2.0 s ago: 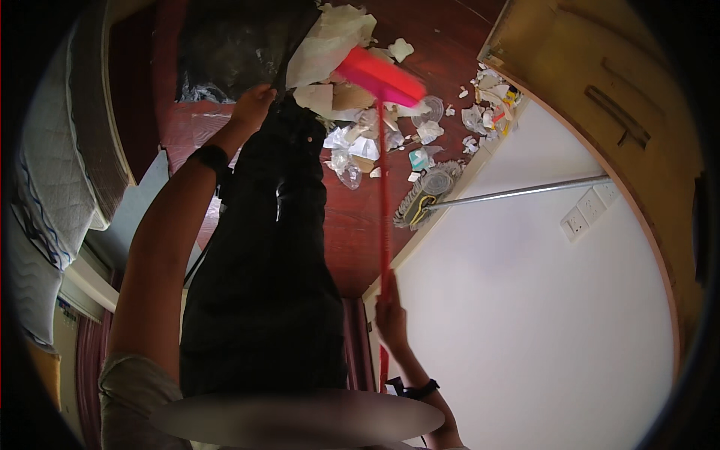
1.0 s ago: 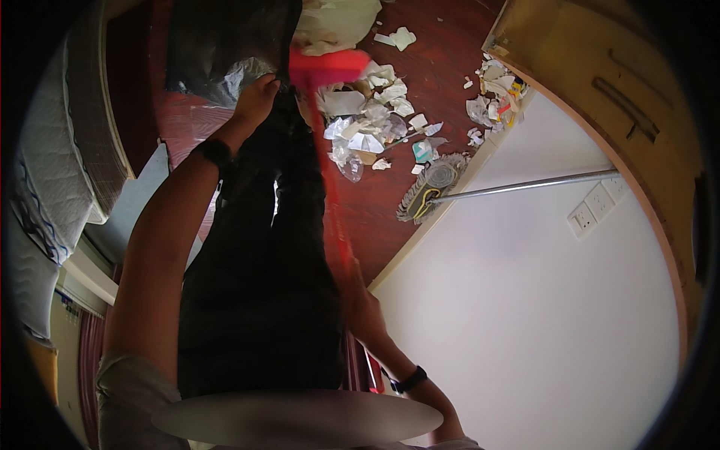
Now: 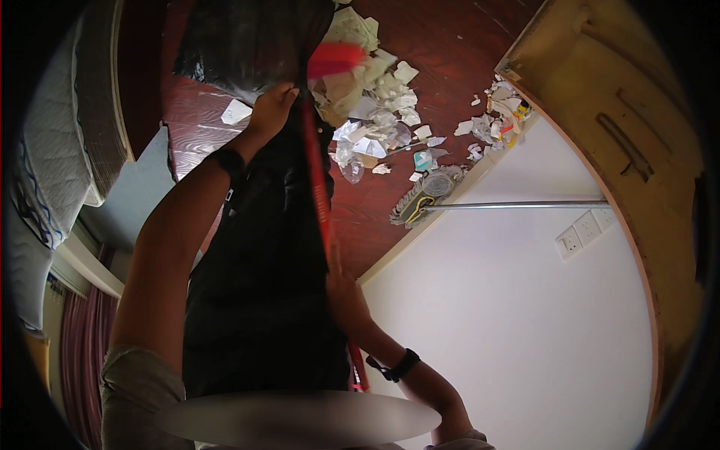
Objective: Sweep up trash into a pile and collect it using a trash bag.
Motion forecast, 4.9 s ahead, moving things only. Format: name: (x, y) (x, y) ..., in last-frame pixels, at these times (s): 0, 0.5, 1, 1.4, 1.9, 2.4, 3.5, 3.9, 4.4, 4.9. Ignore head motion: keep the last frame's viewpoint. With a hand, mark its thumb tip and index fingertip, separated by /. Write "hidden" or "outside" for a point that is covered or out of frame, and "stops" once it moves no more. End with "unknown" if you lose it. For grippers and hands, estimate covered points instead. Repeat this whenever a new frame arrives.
red broom: (312, 141) (413, 160) (374, 141) (393, 155) (403, 91) (398, 171) (406, 205) (411, 189) (386, 170) (382, 150)
black trash bag: (250, 45) (253, 40) (251, 36) (250, 42) (248, 40) (251, 34) (256, 27) (260, 33) (260, 33) (258, 22)
white plastic bag with red print: (343, 77) (330, 70) (345, 55) (321, 90) (339, 57) (350, 116) (359, 107) (382, 72) (383, 66) (389, 49)
left hand: (295, 88)/(292, 86) (286, 87)/(284, 85) (286, 74)/(283, 70) (272, 84)/(270, 84) (283, 72)/(280, 73) (275, 77)/(271, 76) (289, 70)/(283, 64) (293, 73)/(287, 69) (305, 80)/(299, 78) (289, 67)/(283, 68)
right hand: (335, 276)/(331, 250) (393, 296)/(411, 272) (376, 255)/(391, 225) (398, 310)/(413, 280) (415, 176)/(424, 144) (401, 276)/(415, 249) (373, 274)/(390, 260) (380, 271)/(397, 253) (369, 271)/(387, 246) (370, 257)/(389, 230)

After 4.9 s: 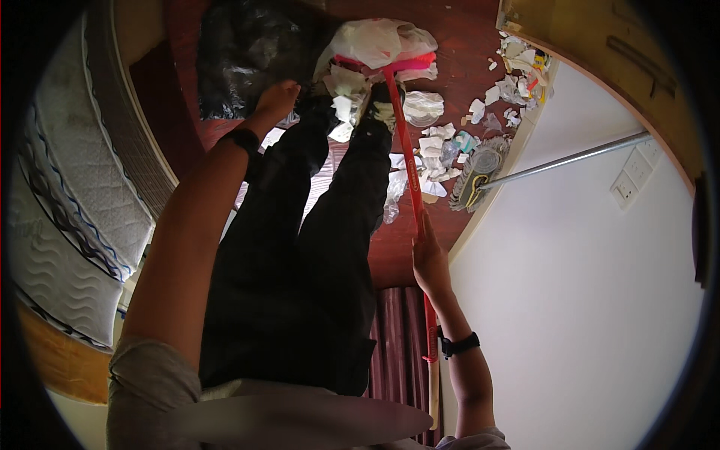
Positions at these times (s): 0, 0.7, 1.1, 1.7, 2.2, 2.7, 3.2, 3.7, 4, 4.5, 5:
red broom: (404, 135) (474, 136) (462, 73) (431, 83) (453, 148) (410, 167) (454, 219) (427, 238) (417, 237) (330, 191) (390, 187)
black trash bag: (257, 56) (260, 55) (262, 51) (257, 57) (263, 60) (270, 59) (276, 65) (272, 67) (274, 64) (267, 65) (263, 61)
white plastic bag with red print: (380, 40) hidden hidden outside (408, 66) (403, 128) (415, 153) (415, 153) (415, 153) (339, 132) (362, 113)
left hand: (299, 85)/(296, 87) (299, 93)/(295, 93) (294, 90)/(290, 92) (294, 116)/(290, 112) (290, 112)/(287, 108) (295, 103)/(291, 100) (311, 105)/(307, 102) (301, 104)/(295, 99) (303, 107)/(297, 102) (302, 99)/(300, 95) (296, 96)/(291, 92)
right hand: (417, 242)/(430, 211) (454, 237)/(471, 214) (440, 143)/(461, 113) (435, 166)/(446, 134) (428, 264)/(446, 242) (391, 262)/(406, 242) (416, 277)/(427, 266) (397, 282)/(402, 274) (381, 275)/(391, 268) (311, 295)/(326, 275) (346, 265)/(366, 249)

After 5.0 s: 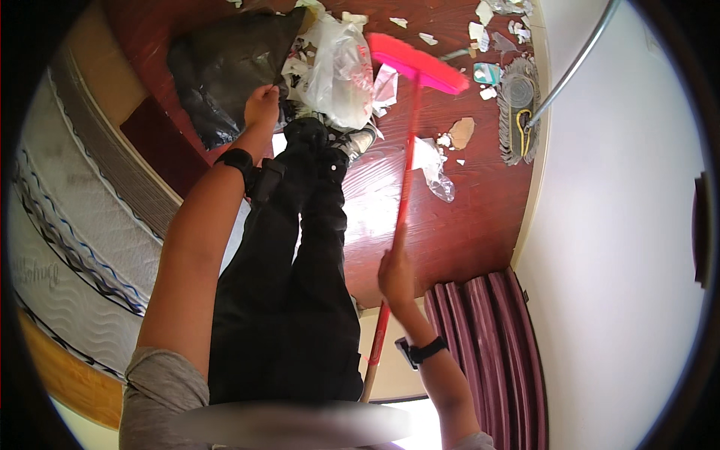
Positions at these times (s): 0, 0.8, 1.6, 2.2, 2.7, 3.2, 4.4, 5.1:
red broom: (411, 141) (442, 182) (385, 185) (412, 166) (429, 141) (386, 163) (350, 161) (414, 132)
black trash bag: (227, 70) (221, 80) (221, 83) (221, 83) (223, 85) (213, 89) (219, 88) (217, 94)
white plastic bag with red print: (340, 70) (380, 104) (302, 101) (321, 64) (321, 56) (288, 64) (307, 46) (343, 24)
left hand: (274, 88)/(270, 88) (282, 95)/(279, 94) (273, 107)/(271, 106) (276, 105)/(271, 103) (277, 101)/(274, 100) (261, 110)/(256, 110) (265, 102)/(260, 103) (252, 107)/(249, 108)
right hand: (388, 254)/(408, 226) (415, 296)/(436, 274) (385, 321)/(400, 297) (404, 274)/(416, 251) (406, 245)/(426, 216) (402, 300)/(412, 271) (384, 279)/(389, 242) (413, 247)/(426, 214)

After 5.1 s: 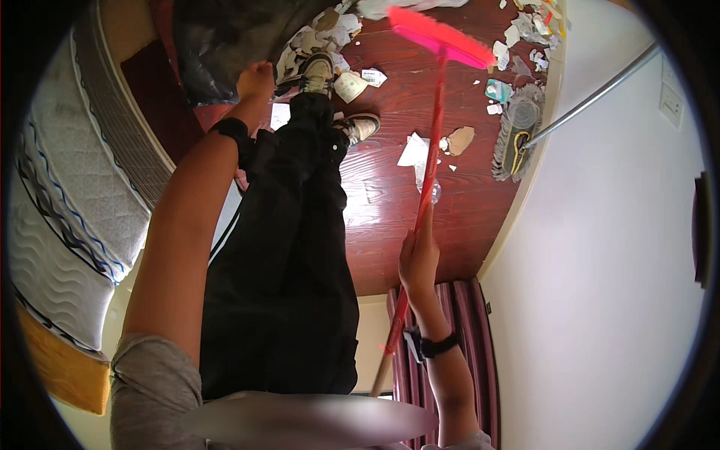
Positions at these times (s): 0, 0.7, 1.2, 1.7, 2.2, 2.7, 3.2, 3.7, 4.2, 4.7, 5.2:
red broom: (435, 124) (399, 134) (372, 123) (316, 103) (367, 133) (315, 127) (412, 188) (359, 184) (362, 170) (395, 172) (361, 191)
black trash bag: (236, 43) (235, 36) (231, 44) (225, 43) (235, 43) (241, 44) (220, 36) (220, 22) (213, 29) (223, 26) (217, 17)
white plastic bag with red print: (394, 6) outside stops
left hand: (270, 64)/(265, 65) (271, 59)/(265, 60) (261, 62)/(257, 64) (251, 65)/(249, 66) (269, 67)/(268, 69) (277, 69)/(275, 72) (256, 58)/(255, 60) (248, 51)/(245, 49) (252, 49)/(250, 47) (263, 57)/(261, 58) (259, 37)/(254, 37)
right hand: (411, 235)/(431, 204) (413, 256)/(424, 221) (407, 255)/(413, 214) (374, 238)/(374, 194) (388, 271)/(399, 232) (358, 258)/(361, 222) (408, 308)/(420, 283) (377, 294)/(383, 270) (400, 267)/(396, 238) (384, 290)/(396, 269) (355, 296)/(366, 278)

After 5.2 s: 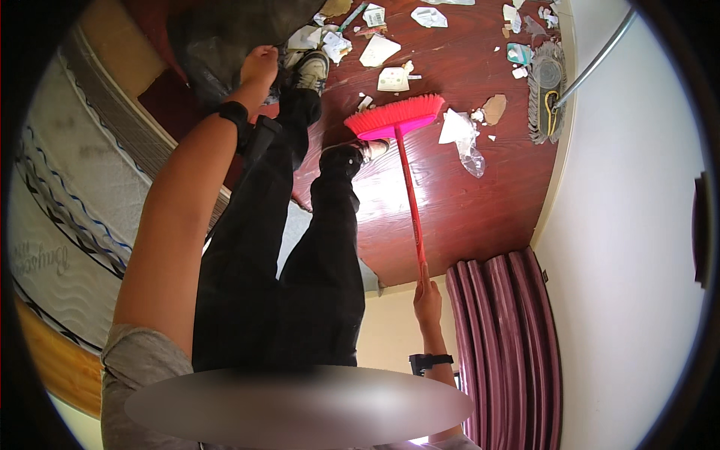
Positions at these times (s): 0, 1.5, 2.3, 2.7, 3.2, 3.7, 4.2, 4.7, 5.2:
red broom: (408, 180) (589, 73) (539, 75) (512, 35) (420, 16) (463, 62) outside (394, 6) (444, 89)
black trash bag: (225, 39) (243, 41) (243, 38) (246, 40) (241, 41) (239, 43) (234, 49) (228, 48) (228, 41)
white plastic bag with red print: outside outside outside outside outside (439, 64) (450, 87) stops
yellow wrapper: hidden hidden outside outside outside outside (452, 4) (454, 10) (454, 10)
left hand: (274, 49)/(268, 51) (281, 87)/(279, 88) (281, 82)/(277, 83) (289, 76)/(286, 79) (291, 84)/(284, 93) (270, 101)/(268, 106) (272, 112)/(273, 116) (259, 107)/(257, 113) (276, 62)/(274, 69)
right hand: (418, 285)/(427, 265) (601, 104)/(591, 92) (547, 136)/(554, 115) (519, 85)/(524, 65) (463, 98)/(462, 60) (512, 192)/(519, 158) outside (476, 67)/(467, 44) (491, 228)/(496, 206)

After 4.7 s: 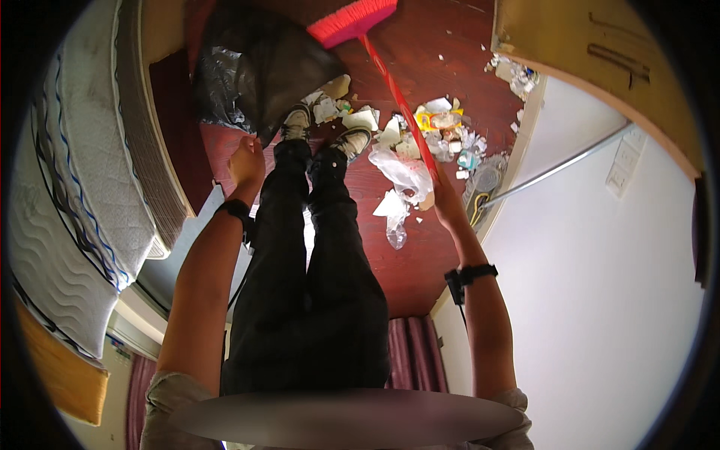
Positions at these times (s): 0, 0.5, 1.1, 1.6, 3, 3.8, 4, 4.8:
red broom: (405, 110) (407, 184) (366, 149) (372, 163) (394, 265) (416, 234) (452, 234) (375, 190)
black trash bag: (261, 70) (265, 64) (256, 63) (250, 81) (262, 52) (261, 53) (275, 57) (256, 52)
small teal packet: (469, 159) (469, 159) (469, 159) (469, 159) (469, 159) (469, 159) (469, 159) (343, 124)
left hand: (261, 138)/(255, 140) (293, 107)/(286, 109) (286, 92)/(279, 91) (276, 109)/(270, 108) (288, 93)/(284, 90) (279, 101)/(273, 98) (293, 108)/(288, 103) (281, 98)/(274, 94)
right hand: (439, 180)/(441, 160) (408, 295)/(416, 280) (365, 250)/(373, 232) (383, 258)/(387, 240) (359, 297)/(362, 292) (373, 295)/(383, 284) (422, 257)/(431, 253) (333, 319)/(351, 301)

